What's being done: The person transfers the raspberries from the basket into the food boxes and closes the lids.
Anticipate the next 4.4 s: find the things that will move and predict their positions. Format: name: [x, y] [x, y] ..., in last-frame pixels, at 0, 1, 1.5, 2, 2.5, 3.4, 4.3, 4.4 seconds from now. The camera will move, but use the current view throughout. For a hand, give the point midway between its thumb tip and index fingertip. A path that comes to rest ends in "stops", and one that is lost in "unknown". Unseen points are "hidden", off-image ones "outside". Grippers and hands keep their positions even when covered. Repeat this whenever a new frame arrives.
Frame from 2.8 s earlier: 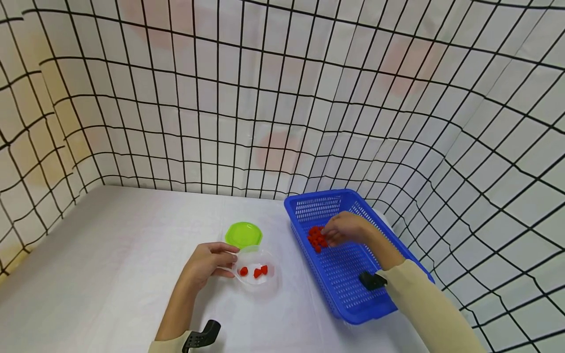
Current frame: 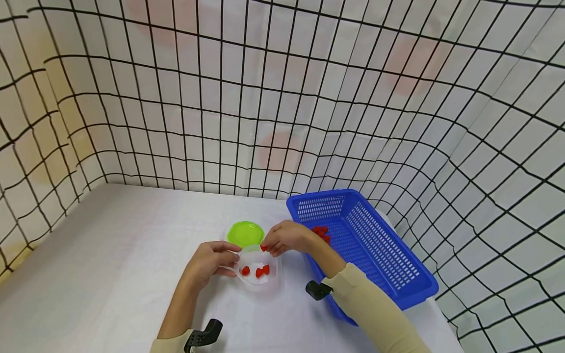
red raspberry: [264, 248] [258, 264] stops
right hand: [266, 244] [267, 244] [271, 239] [285, 223] [309, 221] [329, 239] [327, 246] [327, 246]

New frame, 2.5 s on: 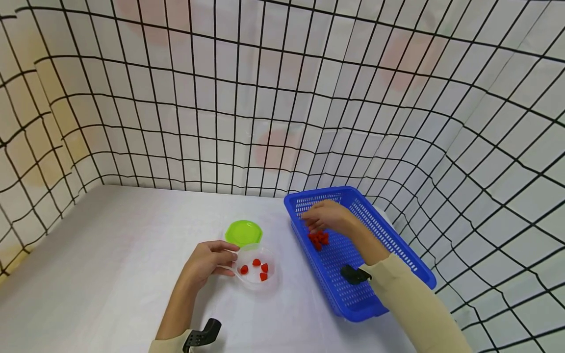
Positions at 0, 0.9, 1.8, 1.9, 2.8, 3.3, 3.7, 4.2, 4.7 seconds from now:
red raspberry: hidden hidden hidden hidden [319, 248] [323, 251] [327, 246] [312, 232] [292, 224]
right hand: [307, 219] [327, 237] [325, 243] [325, 243] [324, 245] [327, 247] [332, 243] [318, 226] [297, 223]

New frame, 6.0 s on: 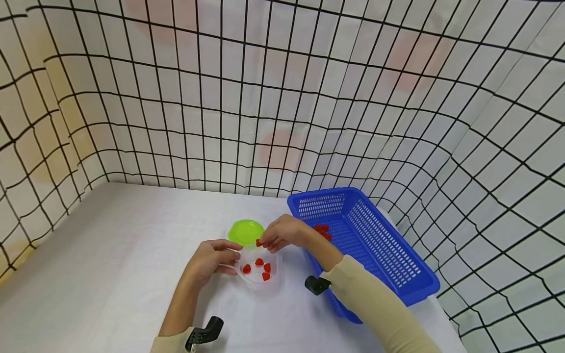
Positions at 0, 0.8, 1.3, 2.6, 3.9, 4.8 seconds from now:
red raspberry: [259, 242] [256, 246] [255, 248] [252, 263] stops
right hand: [265, 240] [262, 243] [261, 244] [287, 221] [337, 232] [334, 237]

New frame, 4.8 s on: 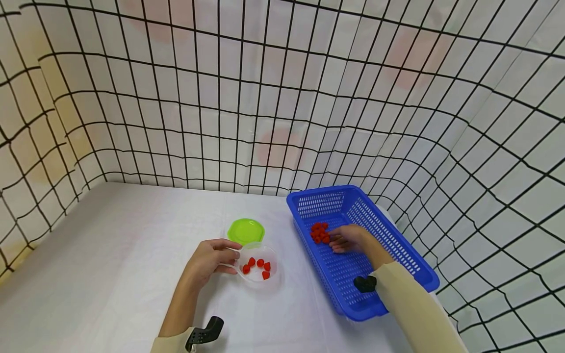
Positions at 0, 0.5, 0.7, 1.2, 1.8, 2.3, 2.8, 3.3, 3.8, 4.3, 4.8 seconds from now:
red raspberry: [327, 240] [326, 240] [326, 240] [328, 242] [326, 230] [318, 217] [292, 220] [273, 244] [262, 260] [255, 263] [252, 268]
right hand: [333, 235] [331, 237] [331, 237] [333, 239] [331, 228] [320, 215] [295, 219] [275, 241] [266, 255] [257, 260] [257, 262]

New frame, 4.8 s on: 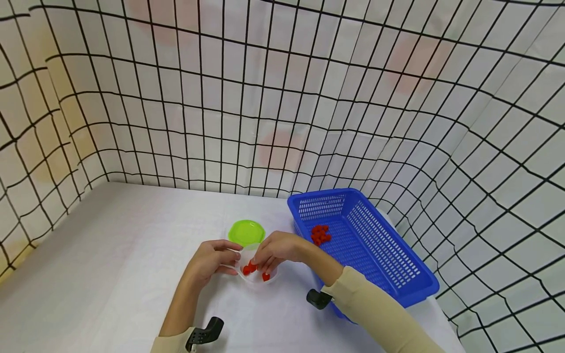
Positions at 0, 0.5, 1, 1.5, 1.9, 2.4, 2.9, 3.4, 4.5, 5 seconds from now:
right hand: [258, 263] [258, 262] [262, 253] [287, 231] [307, 225] [329, 224] [338, 228] [337, 232] stops

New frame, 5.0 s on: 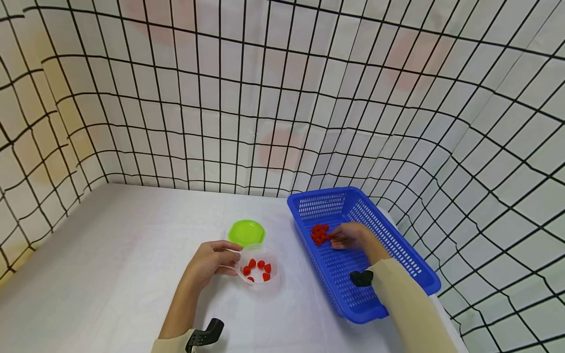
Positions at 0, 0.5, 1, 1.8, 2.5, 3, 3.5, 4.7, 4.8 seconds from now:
red raspberry: [331, 236] [334, 230] [324, 222] [284, 224] [263, 252] [264, 266] [260, 268] [259, 273] [259, 273]
right hand: [334, 234] [338, 228] [327, 218] [289, 222] [269, 249] [265, 262] [266, 264] [265, 261] [265, 259]

